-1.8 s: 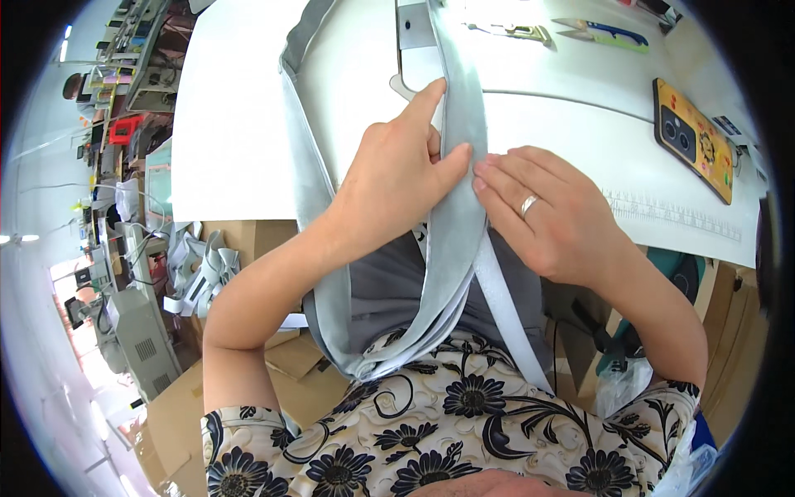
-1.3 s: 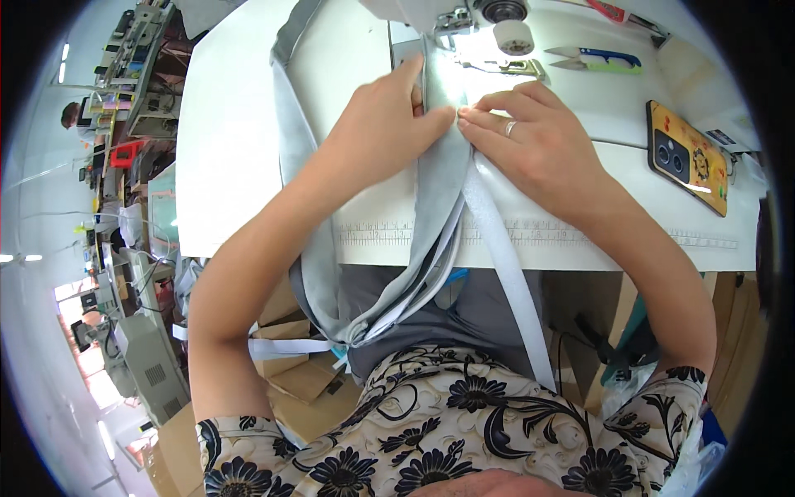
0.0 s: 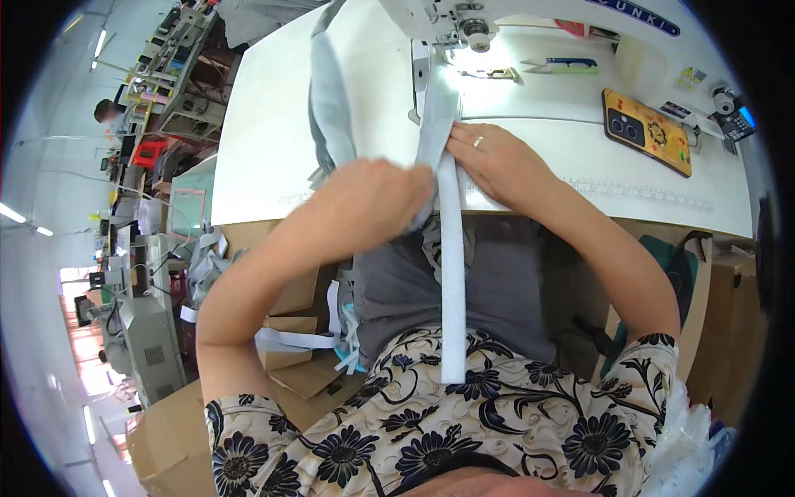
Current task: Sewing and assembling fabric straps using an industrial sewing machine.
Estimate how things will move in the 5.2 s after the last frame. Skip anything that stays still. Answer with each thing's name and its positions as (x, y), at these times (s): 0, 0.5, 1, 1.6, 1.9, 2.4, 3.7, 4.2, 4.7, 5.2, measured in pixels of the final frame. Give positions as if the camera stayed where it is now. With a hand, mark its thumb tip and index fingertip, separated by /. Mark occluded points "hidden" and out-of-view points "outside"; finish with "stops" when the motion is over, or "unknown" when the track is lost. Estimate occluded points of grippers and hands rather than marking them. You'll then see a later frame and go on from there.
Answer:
gray fabric loop with zipper: (432, 137) (407, 170) (439, 107) (439, 177) (440, 188) (436, 165) (437, 148) (428, 141) stops
white hook-and-loop tape strip: (452, 267) (417, 265) (391, 281) (426, 311) (436, 317) (461, 279) (484, 220) (396, 202) (421, 243) (441, 239)
green and blue thread snips: (563, 66) (563, 66) (563, 66) (563, 66) (563, 66) (563, 66) (548, 62) (517, 96) (497, 154) (490, 151)
left hand: (415, 202)/(410, 192) (436, 122)/(429, 118) (450, 140)/(445, 135) (461, 130)/(427, 90) (456, 129)/(425, 83) (455, 105)/(422, 68) (450, 223)/(428, 183) (425, 195)/(424, 175) (435, 218)/(444, 196) (445, 225)/(454, 206)
right hand: (466, 159)/(449, 139) (459, 161)/(443, 147) (463, 106)/(454, 92) (481, 117)/(470, 103) (481, 116)/(474, 106) (473, 105)/(468, 98) (566, 76)/(553, 58) (538, 112)/(530, 93) (512, 166)/(495, 137) (506, 165)/(486, 140)

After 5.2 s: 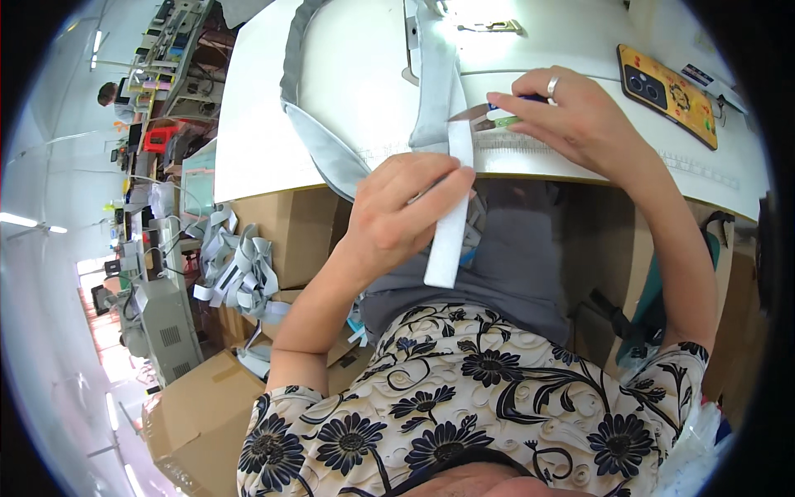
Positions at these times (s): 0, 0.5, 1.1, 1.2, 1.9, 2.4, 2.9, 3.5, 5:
gray fabric loop with zipper: (435, 106) (438, 107) (444, 123) (447, 126) (459, 111) (457, 98) (449, 110) (433, 85) hidden
white hook-and-loop tape strip: (451, 211) (478, 248) hidden hidden hidden hidden hidden hidden hidden
green and blue thread snips: (503, 112) (561, 47) (559, 40) stops
left hand: (454, 196)/(463, 174) (452, 239)/(465, 218) (444, 193)/(462, 163) (451, 199)/(461, 169) (468, 136)/(449, 96) (468, 129)/(441, 91) (459, 74)/(432, 41) (449, 27)/(426, 27) (325, 279)/(330, 279)
right hand: (523, 129)/(499, 100) (573, 83)/(547, 54) (471, 112)/(449, 97) (479, 125)/(458, 106) (500, 160)/(484, 137) (501, 160)/(485, 127) (492, 81)/(480, 71) (525, 51)/(527, 23) (434, 119)/(401, 102)

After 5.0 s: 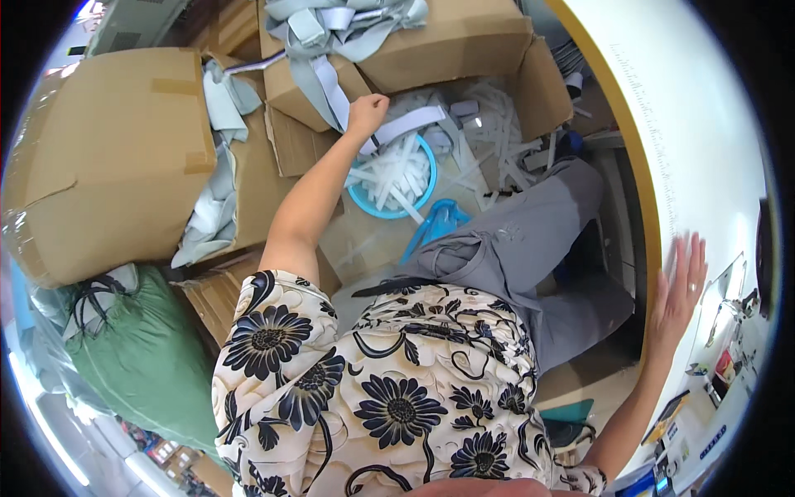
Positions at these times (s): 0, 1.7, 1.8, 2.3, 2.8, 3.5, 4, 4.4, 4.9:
gray fabric strap with white tape: (333, 93) (729, 225) (743, 272) (705, 290) (675, 268) hidden (722, 319) (691, 311) (656, 320)
right hand: (669, 274)/(683, 242) (736, 229)/(736, 183) (717, 276)/(718, 240) (677, 359)/(687, 321) (646, 329)/(639, 307) (661, 317)/(670, 299) (700, 345)/(721, 322) (669, 322)/(653, 315) (637, 337)/(652, 320)

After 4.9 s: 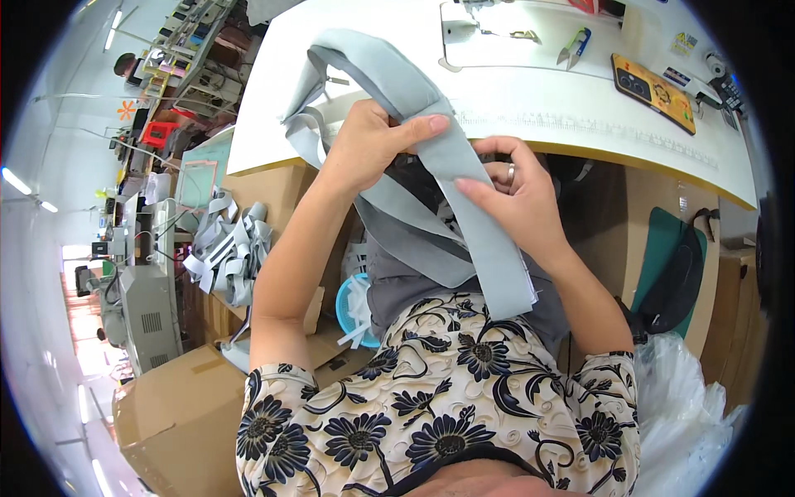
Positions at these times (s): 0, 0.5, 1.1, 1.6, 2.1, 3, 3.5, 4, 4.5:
gray fabric strap with white tape: (450, 155) (455, 180) (452, 159) (463, 148) (464, 142) (473, 117) (481, 121) (478, 148) (470, 153)
left hand: (442, 122)/(439, 118) (457, 164)/(441, 155) (452, 118)/(434, 126) (476, 92)/(436, 92) (474, 96)/(454, 102) (472, 38)/(465, 40) (466, 35)/(455, 48) (456, 172)/(447, 171) (464, 174)/(446, 183)
right hand: (460, 184)/(465, 155) (466, 147)/(461, 144) (479, 169)/(471, 148) (496, 168)/(480, 140) (501, 184)/(485, 153) (504, 111)/(489, 92) (514, 115)/(502, 85) (487, 189)/(479, 173) (491, 198)/(488, 183)

